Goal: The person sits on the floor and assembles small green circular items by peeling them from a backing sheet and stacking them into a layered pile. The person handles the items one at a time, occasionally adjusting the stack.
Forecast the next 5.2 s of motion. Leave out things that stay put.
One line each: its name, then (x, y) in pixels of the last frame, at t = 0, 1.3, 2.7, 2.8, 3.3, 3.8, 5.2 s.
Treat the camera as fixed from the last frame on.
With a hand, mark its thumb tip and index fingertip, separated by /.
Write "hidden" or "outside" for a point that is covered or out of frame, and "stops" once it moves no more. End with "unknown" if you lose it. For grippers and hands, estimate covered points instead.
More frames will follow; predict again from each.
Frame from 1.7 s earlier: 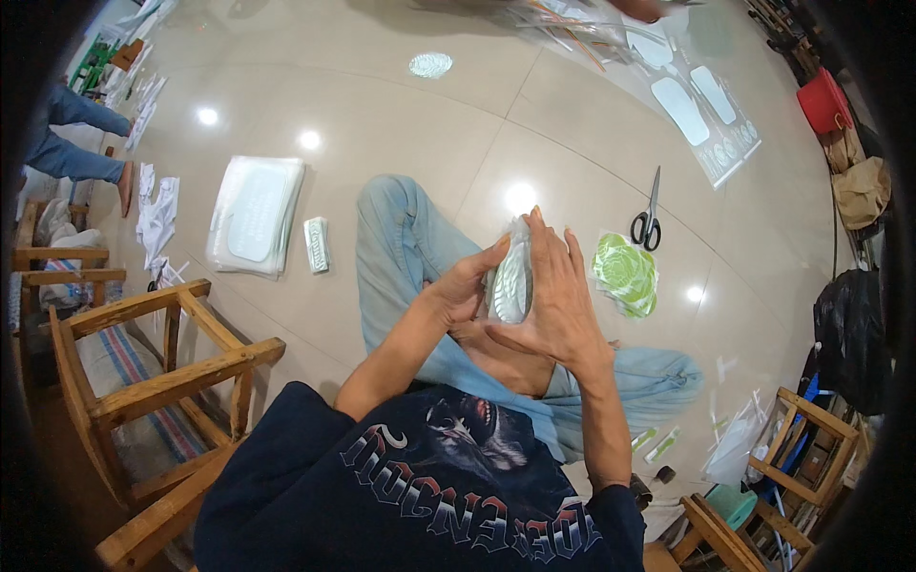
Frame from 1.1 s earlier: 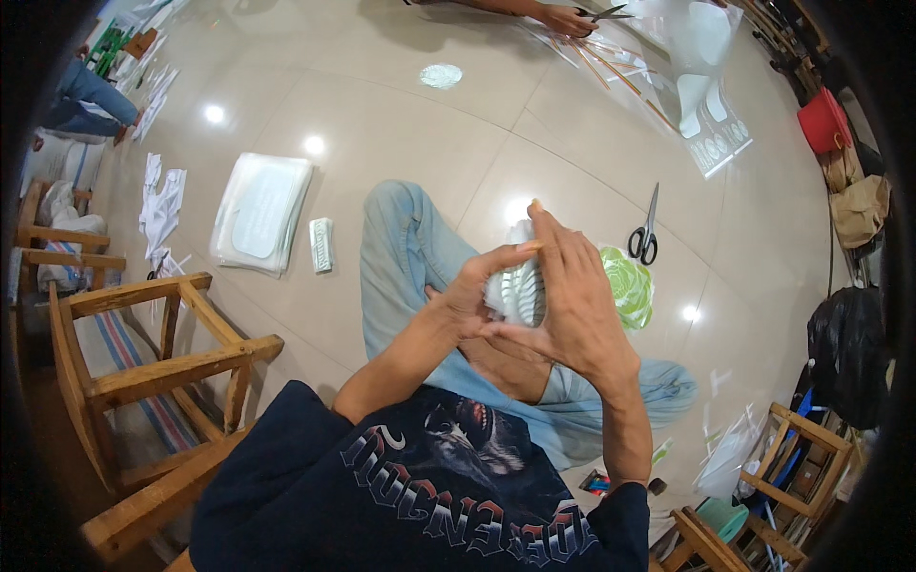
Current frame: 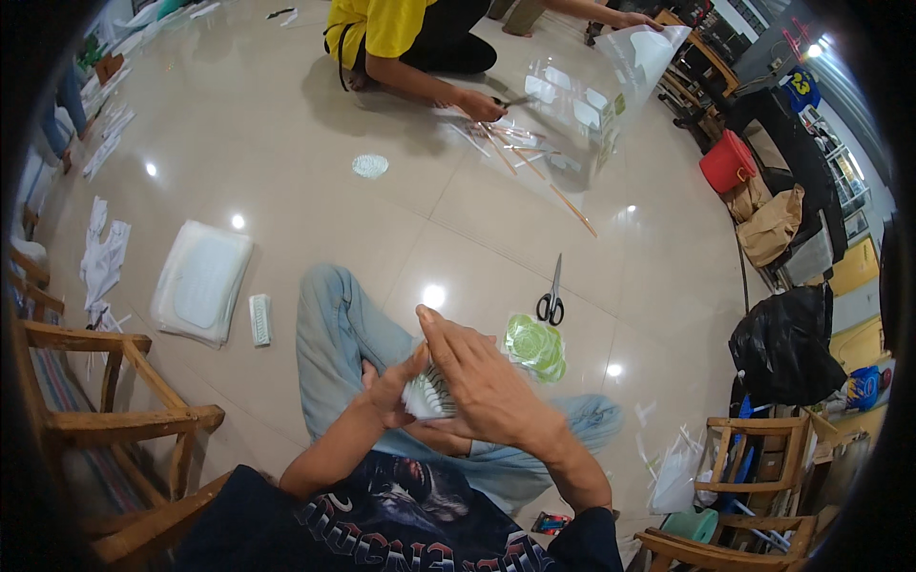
thick stack of white-backed stickers: (426, 393) (446, 372) (457, 359) (454, 360) (443, 355) (431, 348) (408, 191)
left hand: (408, 334)/(462, 339) (423, 356)/(457, 337) (442, 328)/(465, 326) (441, 326)/(472, 327) (419, 311)/(462, 315) (426, 312)/(450, 319) (342, 224)/(347, 228)
right hand: (423, 420)/(429, 308) (441, 409)/(457, 300) (448, 390)/(469, 282) (444, 393)/(463, 285) (438, 389)/(443, 286) (425, 376)/(436, 269) (375, 175)/(393, 147)

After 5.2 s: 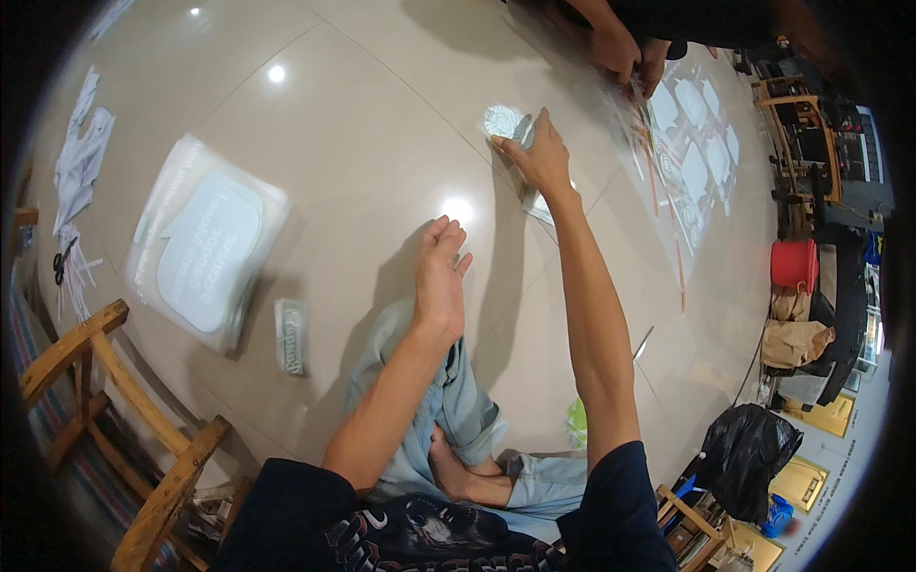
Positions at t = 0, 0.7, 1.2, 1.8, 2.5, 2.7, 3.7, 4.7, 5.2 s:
thin stack of green-and-white round stickers: (505, 123) (499, 155) (508, 416) (564, 464) (578, 475) (585, 473) (564, 543) (527, 412) (545, 379)
left hand: (454, 230)/(449, 219) (429, 210)/(449, 208) (475, 327)/(557, 332) (531, 400)/(566, 434) (580, 465)/(583, 443) (579, 467)/(587, 448) (531, 556)/(564, 567) (543, 386)/(551, 379) (558, 322)/(569, 329)
right hand: (504, 137)/(543, 109) (492, 173)/(513, 136) (495, 427)/(576, 385) (544, 465)/(568, 446) (583, 468)/(602, 444) (579, 461)/(591, 450) (563, 539)/(574, 539) (547, 404)/(597, 374) (521, 390)/(585, 320)

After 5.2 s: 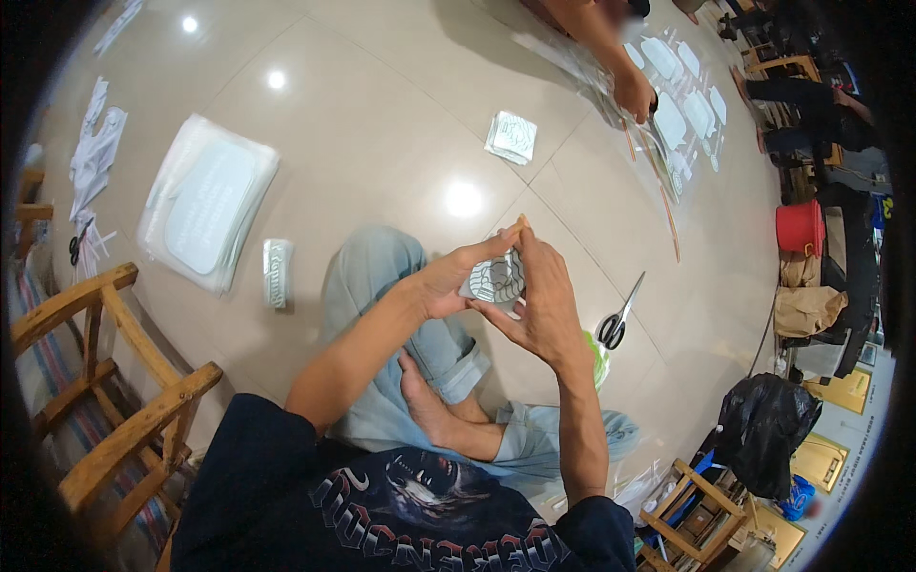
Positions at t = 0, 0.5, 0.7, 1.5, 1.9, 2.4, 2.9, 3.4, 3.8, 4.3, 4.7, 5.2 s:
thin stack of green-and-white round stickers: (495, 277) (523, 152) (524, 131) (514, 134) stops
large pile of green round stickers: (597, 357) (597, 357) (597, 357) (597, 357) (597, 357) (582, 361) (582, 353) (583, 355) (583, 356) (587, 370) (595, 395) (576, 415)
left hand: (506, 225)/(527, 242) (422, 176)/(431, 188) (436, 186)/(442, 192) (438, 184)/(439, 182) (537, 305)/(539, 299) (561, 335)/(559, 308) (561, 341)/(560, 312) (560, 346)/(562, 316) (562, 348)/(564, 320) (565, 337)/(563, 325) (566, 392)/(571, 368) (572, 412)/(576, 351)
right hand: (483, 304)/(529, 216) (543, 143)/(537, 140) (534, 140)/(543, 150) (525, 170)/(594, 199) (599, 373)/(588, 398) (582, 361)/(585, 389) (570, 352)/(580, 376) (566, 348)/(581, 373) (570, 345)/(581, 363) (577, 369)/(583, 349) (609, 389)/(602, 359) (572, 382)/(563, 352)

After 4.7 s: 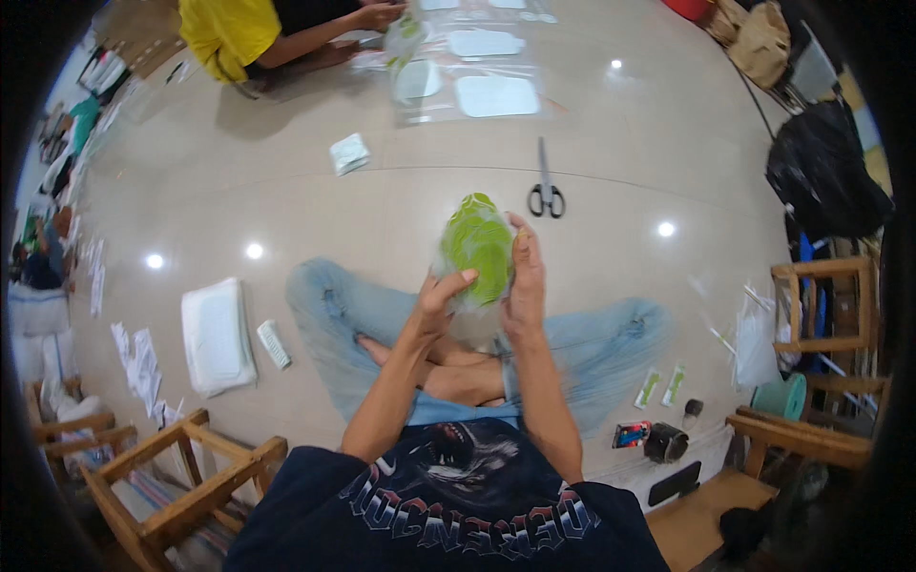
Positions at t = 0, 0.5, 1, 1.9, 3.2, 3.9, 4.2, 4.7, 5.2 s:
large pile of green round stickers: (477, 250) (482, 280) (496, 309) (479, 300) (443, 287) (448, 288) (450, 288) (448, 286) (445, 282)
small stack of green round stickers: hidden hidden hidden hidden (547, 264) (547, 264) (512, 259) (524, 267) (524, 267)
left hand: (466, 271)/(476, 253) (486, 282)/(453, 235) (511, 268)/(502, 242) (470, 294)/(485, 278) (455, 288)/(452, 266) stops
right hand: (511, 238)/(499, 223) (485, 262)/(462, 246) (479, 261)/(461, 254) (496, 287)/(519, 270) (508, 272)/(520, 258) (509, 264)/(510, 260) (539, 254)/(535, 258) (494, 284)/(493, 279) (499, 280)/(496, 277)

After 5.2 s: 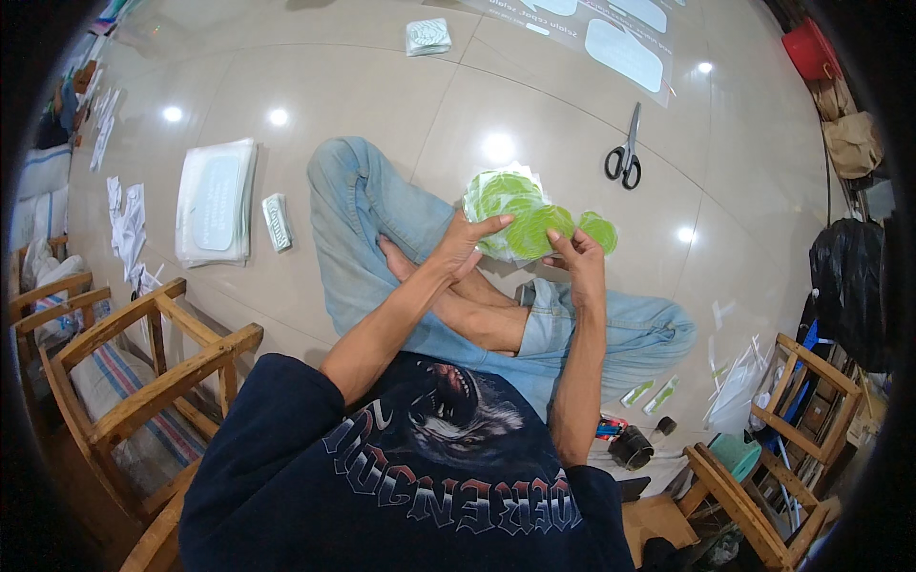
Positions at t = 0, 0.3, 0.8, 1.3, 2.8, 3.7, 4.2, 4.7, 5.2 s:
left hand: (512, 217)/(510, 192) (509, 211)/(509, 191) (513, 217)/(509, 191) (512, 218)/(508, 193) (516, 219)/(510, 192) (518, 223)/(514, 193) (504, 203)/(512, 190) stops
right hand: (555, 229)/(551, 224) (580, 225)/(577, 221) (583, 223)/(586, 217) (601, 224)/(630, 220) (609, 222)/(624, 219) (564, 219)/(562, 211) (549, 230)/(551, 225) (561, 219)/(560, 211) (586, 219)/(585, 213)

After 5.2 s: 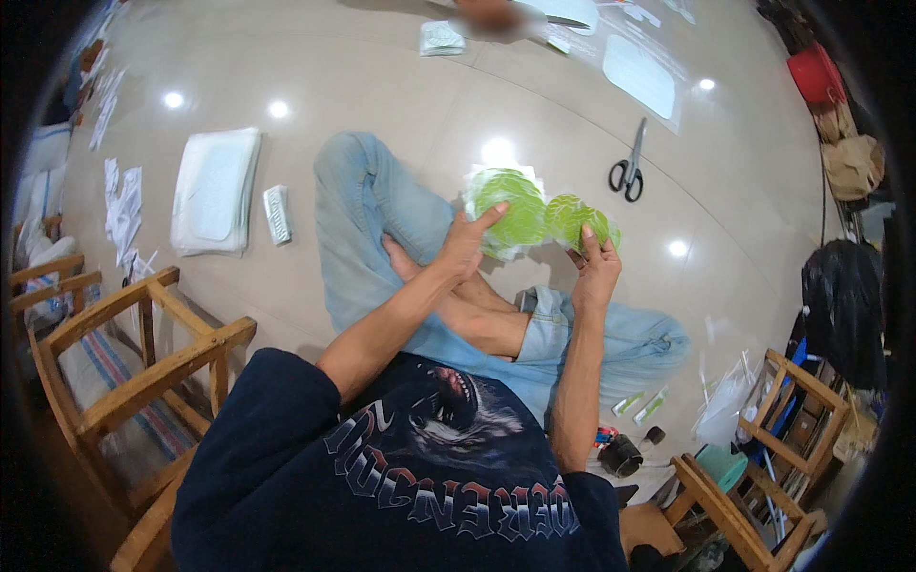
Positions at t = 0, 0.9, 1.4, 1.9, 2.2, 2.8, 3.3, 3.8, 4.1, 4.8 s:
large pile of green round stickers: (507, 209) (502, 206) (501, 207) (499, 207) (495, 208) (487, 203) (499, 211) (514, 218) (511, 215) (507, 209)
small stack of green round stickers: (611, 235) (593, 232) (583, 237) (583, 239) (577, 238) (617, 235) (661, 246) (660, 256) stops
green round sticker: hidden hidden hidden hidden hidden hidden hidden (560, 235) (556, 237) (582, 238)
left hand: (506, 206)/(507, 191) (500, 200)/(503, 189) (499, 200)/(501, 187) (499, 201)/(500, 188) (497, 202)/(498, 188) (486, 198)/(492, 191) (500, 211)/(504, 198) (518, 223)/(519, 202) stops
right hand: (588, 228)/(587, 222) (567, 237)/(626, 223) (579, 253)/(608, 231) (574, 252)/(601, 228) (569, 249)/(593, 236) (609, 234)/(619, 226) (656, 234)/(668, 240) (559, 232)/(553, 230) (555, 231)/(550, 229) (531, 233)/(538, 233)

